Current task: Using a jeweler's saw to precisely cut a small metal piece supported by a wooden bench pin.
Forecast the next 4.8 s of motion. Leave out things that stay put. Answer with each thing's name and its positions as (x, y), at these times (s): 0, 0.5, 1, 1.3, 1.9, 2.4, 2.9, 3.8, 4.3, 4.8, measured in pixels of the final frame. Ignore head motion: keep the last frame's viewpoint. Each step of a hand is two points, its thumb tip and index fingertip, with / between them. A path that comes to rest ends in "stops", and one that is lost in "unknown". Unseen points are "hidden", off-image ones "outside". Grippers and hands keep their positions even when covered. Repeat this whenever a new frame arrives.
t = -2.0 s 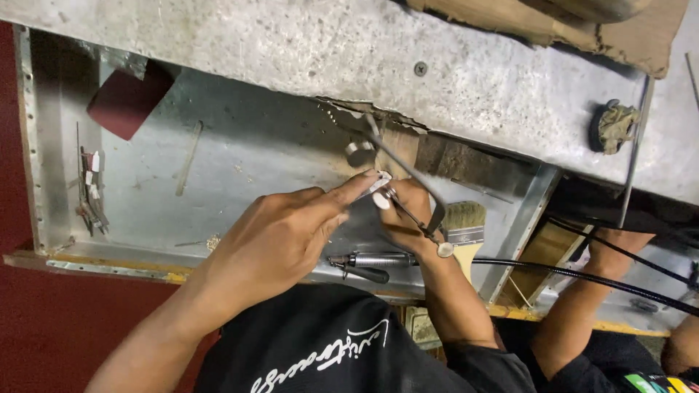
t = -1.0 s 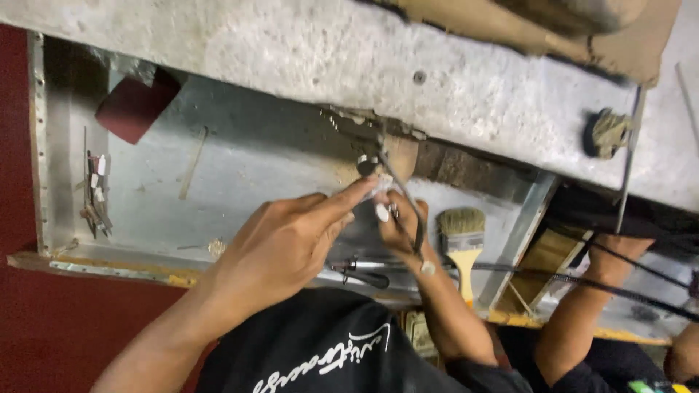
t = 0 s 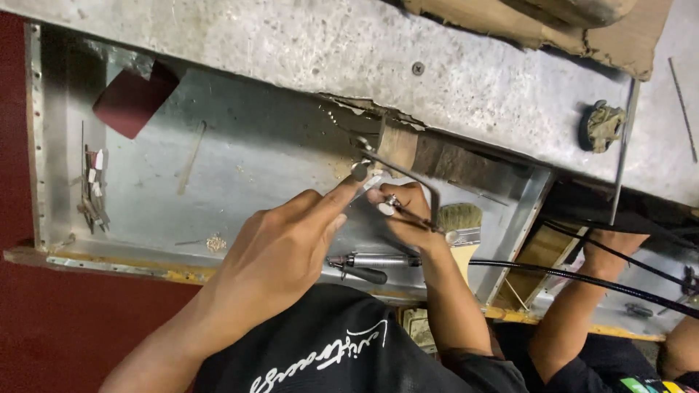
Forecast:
jeweler's saw: (408, 188) (416, 182) (418, 163) (408, 187) (391, 189) (388, 194) (378, 175) (407, 183) (415, 175) (410, 182)
left hand: (336, 223)/(358, 178) (338, 218)/(361, 177) (337, 219)/(369, 167) (336, 218)/(370, 166) (330, 220)/(368, 163) (330, 219)/(369, 164) (327, 216)/(369, 167) (337, 225)/(364, 174) (329, 222)/(356, 181) (340, 222)/(365, 173)
right hand: (372, 194)/(400, 211) (373, 190)/(404, 208) (382, 190)/(403, 193) (376, 193)/(388, 210) (376, 186)/(377, 200) (379, 190)/(381, 206) (373, 184)/(384, 198) (373, 194)/(382, 211) (369, 187)/(401, 204) (374, 190)/(375, 202)

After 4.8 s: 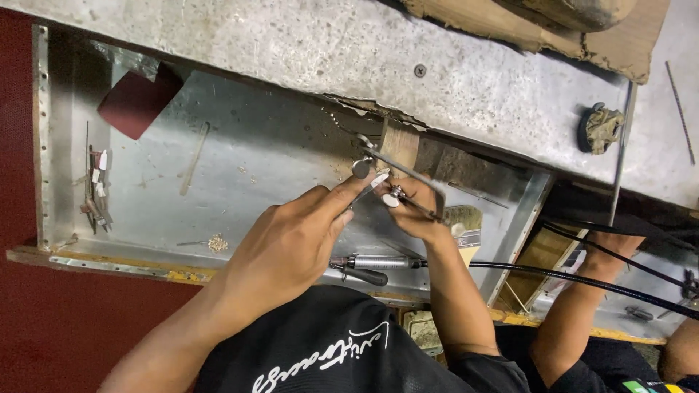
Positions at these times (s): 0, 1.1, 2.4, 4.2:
jeweler's saw: (413, 183) (373, 176) (426, 168) (406, 199)
left hand: (345, 221)/(370, 172) (339, 215)/(370, 167) (317, 219)/(360, 175) (347, 217)/(380, 166)
right hand: (377, 191)/(378, 202) (385, 177)/(390, 190) (370, 197)/(395, 210) (379, 191)/(375, 194)

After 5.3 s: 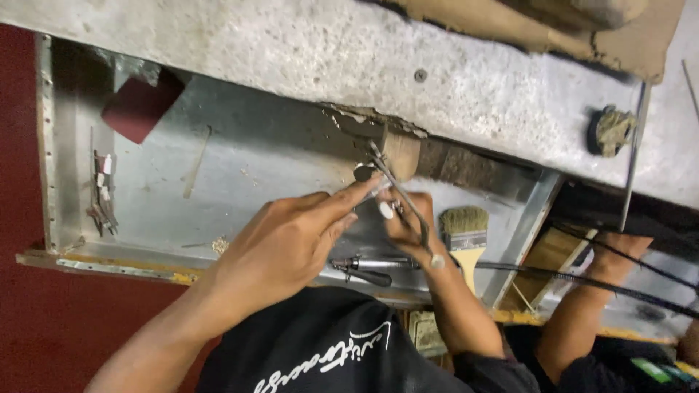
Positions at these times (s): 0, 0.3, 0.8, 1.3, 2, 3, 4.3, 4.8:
jeweler's saw: (404, 200) (396, 198) (414, 192) (425, 178) (420, 185) (404, 189) (383, 191) (386, 194)
left hand: (349, 226)/(378, 173) (345, 225)/(377, 172) (345, 232)/(371, 182) (333, 227)/(363, 184) (345, 225)/(370, 182) (344, 223)/(375, 169) (335, 227)/(373, 176) (335, 227)/(370, 178)
right hand: (385, 193)/(392, 213) (387, 193)/(389, 209) (380, 193)/(384, 206) (377, 190)/(411, 206) (379, 190)/(395, 200) (382, 181)/(375, 162) (390, 190)/(404, 206) (383, 192)/(398, 207)

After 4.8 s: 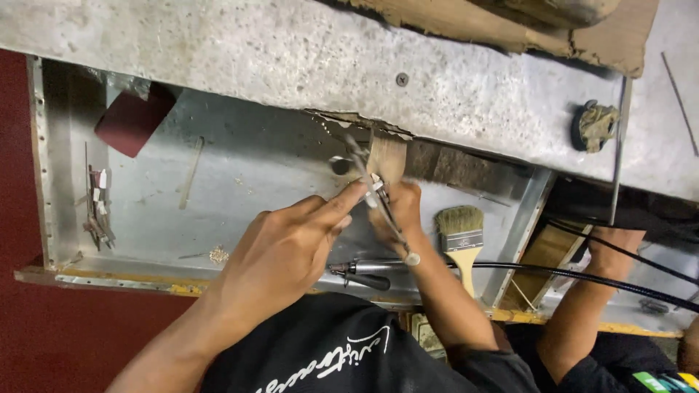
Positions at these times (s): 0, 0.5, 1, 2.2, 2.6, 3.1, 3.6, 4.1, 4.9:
jeweler's saw: (380, 196) (390, 211) (375, 196) (379, 181) (385, 179) (406, 193) (404, 191) (403, 193) (391, 201)
right hand: (377, 195)/(393, 209) (383, 197)/(382, 208) (385, 196)/(389, 207) (380, 189)/(385, 201) (377, 179)/(388, 207) (379, 192)/(382, 205) (382, 188)/(378, 200) (381, 190)/(379, 198) (384, 194)/(383, 200)

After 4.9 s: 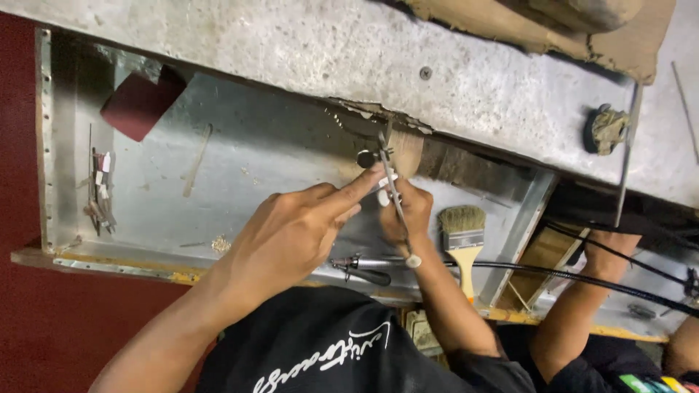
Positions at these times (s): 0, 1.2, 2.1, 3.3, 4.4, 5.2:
jeweler's saw: (395, 196) (393, 192) (417, 186) (397, 192) (398, 190) (399, 177)

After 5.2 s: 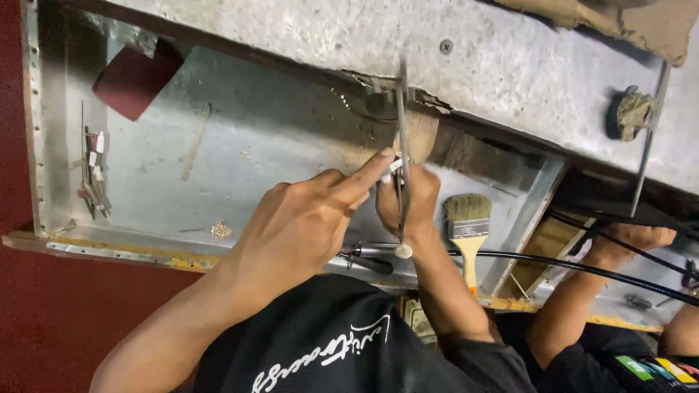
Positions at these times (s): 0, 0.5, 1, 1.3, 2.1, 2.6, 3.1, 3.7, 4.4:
jeweler's saw: (404, 164) (401, 165) (407, 189) (405, 172) (410, 168) (409, 191) (413, 161) (417, 187) (423, 182)
right hand: (394, 175)/(398, 186) (391, 168)/(385, 177) (387, 186)/(392, 203) (387, 174)/(396, 189) (385, 168)/(383, 183) (387, 184)/(392, 198) (392, 170)/(388, 152) (389, 175)/(393, 194) (392, 181)/(393, 192)

